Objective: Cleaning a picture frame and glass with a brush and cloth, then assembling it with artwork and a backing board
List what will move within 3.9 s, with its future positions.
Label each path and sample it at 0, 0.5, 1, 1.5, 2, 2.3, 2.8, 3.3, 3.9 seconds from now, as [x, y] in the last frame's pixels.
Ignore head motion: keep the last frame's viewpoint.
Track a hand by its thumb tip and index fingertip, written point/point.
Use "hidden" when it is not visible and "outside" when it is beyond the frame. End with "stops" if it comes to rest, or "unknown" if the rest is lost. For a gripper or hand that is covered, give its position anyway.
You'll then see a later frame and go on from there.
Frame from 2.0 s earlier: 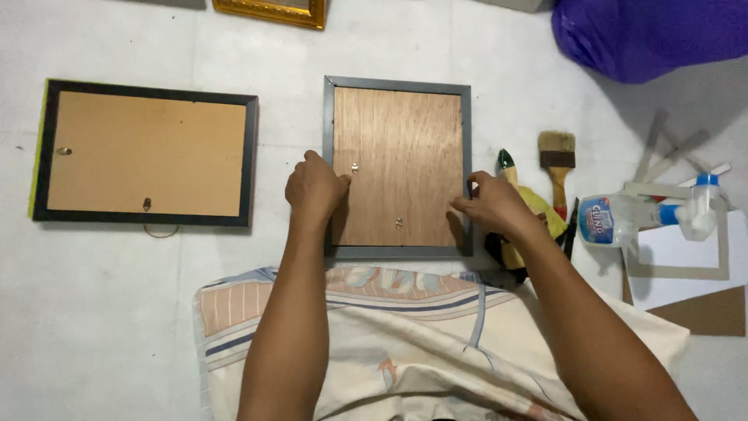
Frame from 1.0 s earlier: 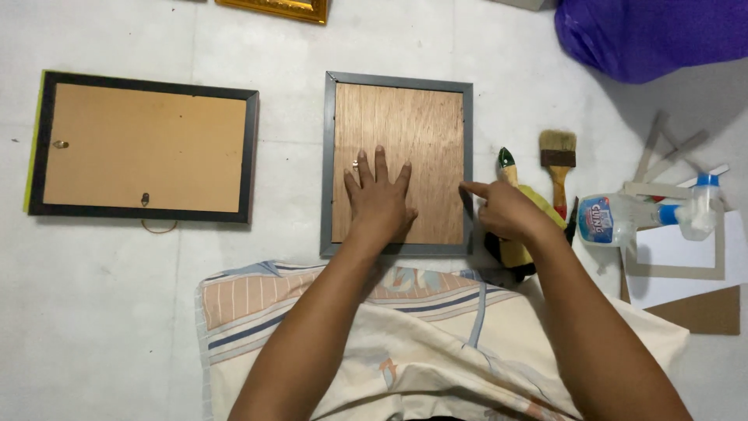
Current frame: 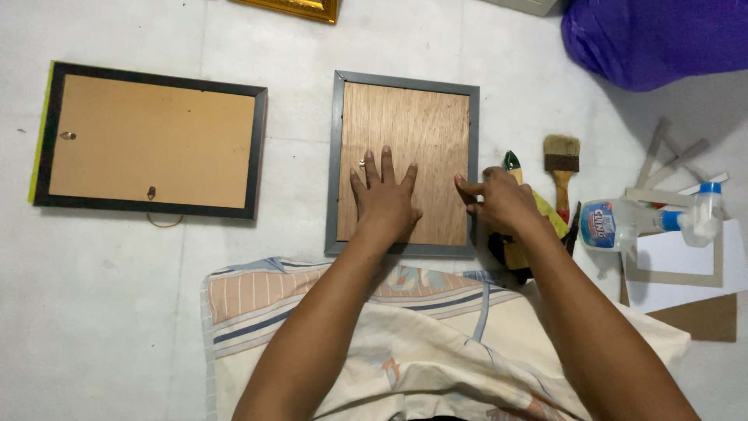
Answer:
left hand: [419, 211]/[412, 167] [418, 212]/[411, 166] [418, 212]/[410, 165] [376, 177]/[337, 139] [356, 177]/[326, 163] [351, 195]/[330, 193] [348, 213]/[323, 205] [348, 204]/[331, 196] [384, 153]/[342, 119]
right hand: [469, 206]/[457, 189] [467, 207]/[457, 188] [465, 206]/[455, 190] [481, 190]/[477, 171] [495, 197]/[499, 188] [476, 213]/[480, 215] [459, 200]/[485, 183] [432, 220]/[444, 162] [430, 221]/[441, 164]

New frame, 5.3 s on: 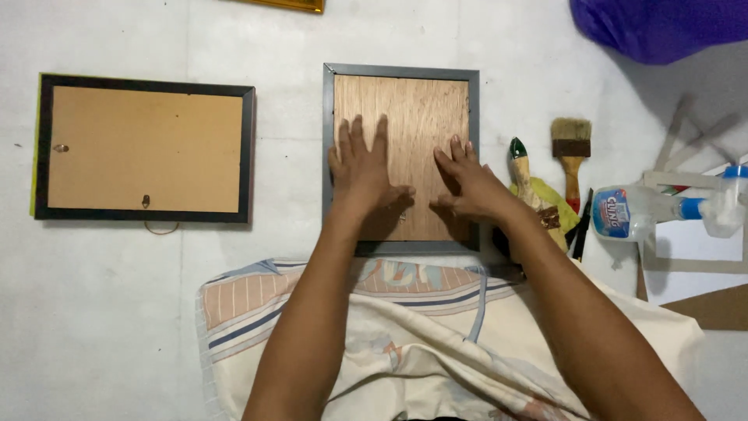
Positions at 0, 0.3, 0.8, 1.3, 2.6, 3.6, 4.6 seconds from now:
white picture frame with tulip print and grey-edged wooden back: [401, 159] [401, 159] [401, 159] [401, 159] [425, 145] [375, 118] [368, 76]
left hand: [411, 191]/[381, 116] [404, 206]/[386, 141] [435, 192]/[417, 138] [432, 191]/[416, 137] [380, 135]/[332, 139] [426, 114]/[433, 137] [291, 96]/[355, 51]
right hand: [435, 201]/[434, 148] [486, 190]/[469, 173] [483, 200]/[474, 191] [478, 204]/[469, 192] [472, 156]/[490, 150] [544, 95]/[581, 91] [523, 93]/[505, 98]

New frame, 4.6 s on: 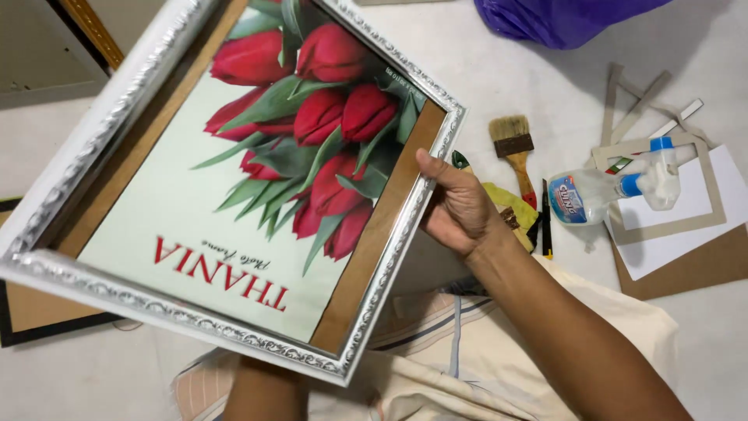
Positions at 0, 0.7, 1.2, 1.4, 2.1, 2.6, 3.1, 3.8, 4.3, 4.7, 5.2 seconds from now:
white picture frame with tulip print and grey-edged wooden back: [257, 175] [299, 160] [260, 165] [273, 178] [307, 184] [303, 180] [306, 177] [331, 189] [351, 189] [380, 201] [323, 183]
wide paintbrush with green-tipped handle: [505, 219] [505, 219] [505, 219] [500, 229] [492, 235] [452, 191] [436, 188] [494, 155] [500, 137] [435, 145] [477, 200]
left hand: [163, 228]/[237, 154] [229, 222]/[223, 179] [183, 230]/[179, 196] [207, 228]/[204, 183] [251, 222]/[244, 181] [254, 219]/[249, 181] [254, 219]/[250, 183] [259, 234]/[266, 191] [282, 232]/[283, 195] [302, 235]/[307, 198] [258, 225]/[263, 186]
right hand: [427, 153]/[411, 160] [421, 176]/[418, 178] [487, 171]/[501, 164] [489, 187]/[501, 183] [482, 201]/[498, 190] [474, 160]/[471, 166] [455, 185]/[460, 177] [519, 139]/[514, 147] [528, 130]/[527, 126] [480, 137]/[473, 130] [485, 183]/[484, 185]

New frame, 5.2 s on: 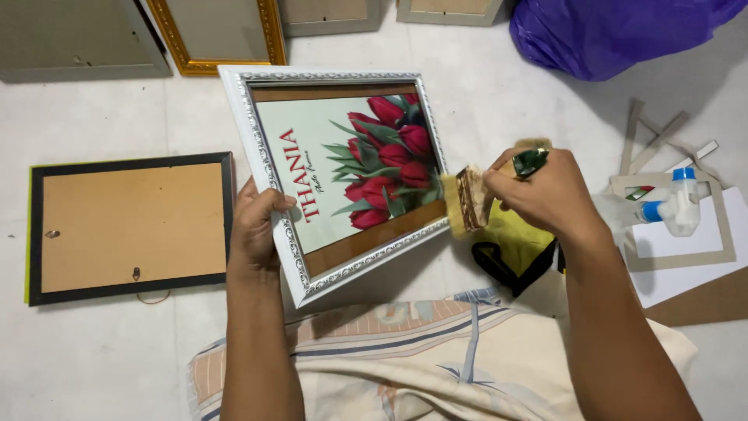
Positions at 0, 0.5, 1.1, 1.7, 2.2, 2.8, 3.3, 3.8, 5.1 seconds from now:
white picture frame with tulip print and grey-edged wooden back: [342, 173] [350, 178] [353, 175] [390, 199] [387, 203] [410, 198] [322, 153] [317, 161] [395, 159]
wide paintbrush with green-tipped handle: [485, 193] [518, 116] [531, 109] [484, 118] [531, 129] [416, 130] [541, 184] [493, 225] [512, 223]
left hand: [282, 207]/[288, 172] [267, 215]/[277, 184] [263, 212]/[273, 178] [304, 222]/[315, 179] [295, 221]/[311, 187] [334, 211]/[346, 177] [247, 203]/[250, 176] [236, 205]/[236, 195] [255, 184]/[268, 183]
right hand: [493, 179]/[492, 182] [538, 117]/[537, 108] [581, 104]/[569, 110] [540, 124]/[517, 110] [570, 117]/[558, 123] [464, 159]/[454, 127] [540, 137]/[538, 153] [477, 223]/[481, 200] [523, 167]/[507, 156]

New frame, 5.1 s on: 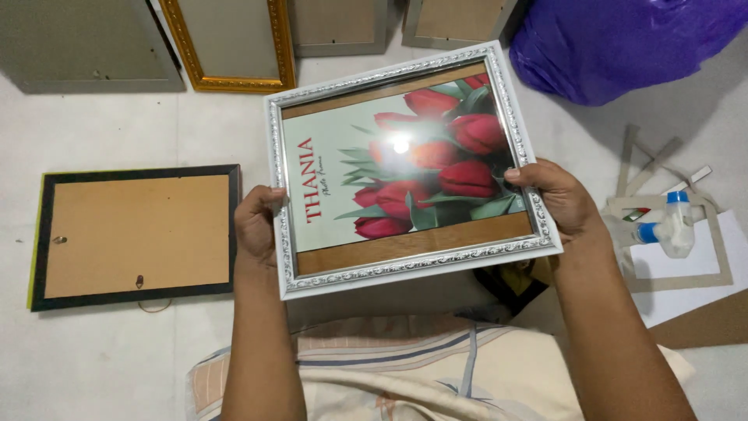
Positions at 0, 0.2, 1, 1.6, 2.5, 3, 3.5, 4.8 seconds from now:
white picture frame with tulip print and grey-edged wooden back: [403, 173] [439, 157] [472, 178] [365, 196] [322, 220] [327, 216] [345, 208] [371, 215]
left hand: [270, 194]/[282, 193] [287, 181]/[291, 164] [373, 202]/[375, 161] [369, 217]/[360, 164] [254, 220]/[245, 235] [256, 211]/[254, 227] [275, 204]/[269, 225] [350, 225]/[335, 191]
right hand: [525, 183]/[510, 172] [547, 171]/[538, 164] [524, 209]/[534, 182] [403, 275]/[383, 220] [407, 235]/[418, 225] [412, 231]/[415, 224] [418, 211]/[428, 209] [419, 235]/[423, 204]

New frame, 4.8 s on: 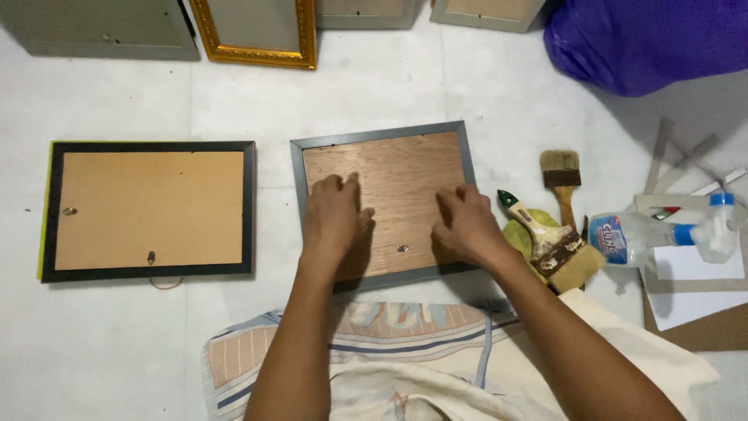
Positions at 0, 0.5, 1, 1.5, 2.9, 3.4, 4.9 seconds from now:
yellow cloth with black trim: [528, 237] [528, 237] [528, 237] [511, 246] [502, 257] [464, 294] [454, 241]
left hand: [367, 213]/[352, 178] [376, 228]/[366, 186] [354, 250]/[339, 213] [346, 289]/[333, 257] [357, 321]/[359, 282] [457, 283]/[455, 260] [468, 257]/[465, 226]
right hand: [437, 227]/[442, 196] [441, 225]/[439, 202] [505, 241]/[510, 219] [494, 252]/[510, 228] [531, 231]/[525, 218] [515, 251]/[502, 227] [535, 213]/[527, 206]

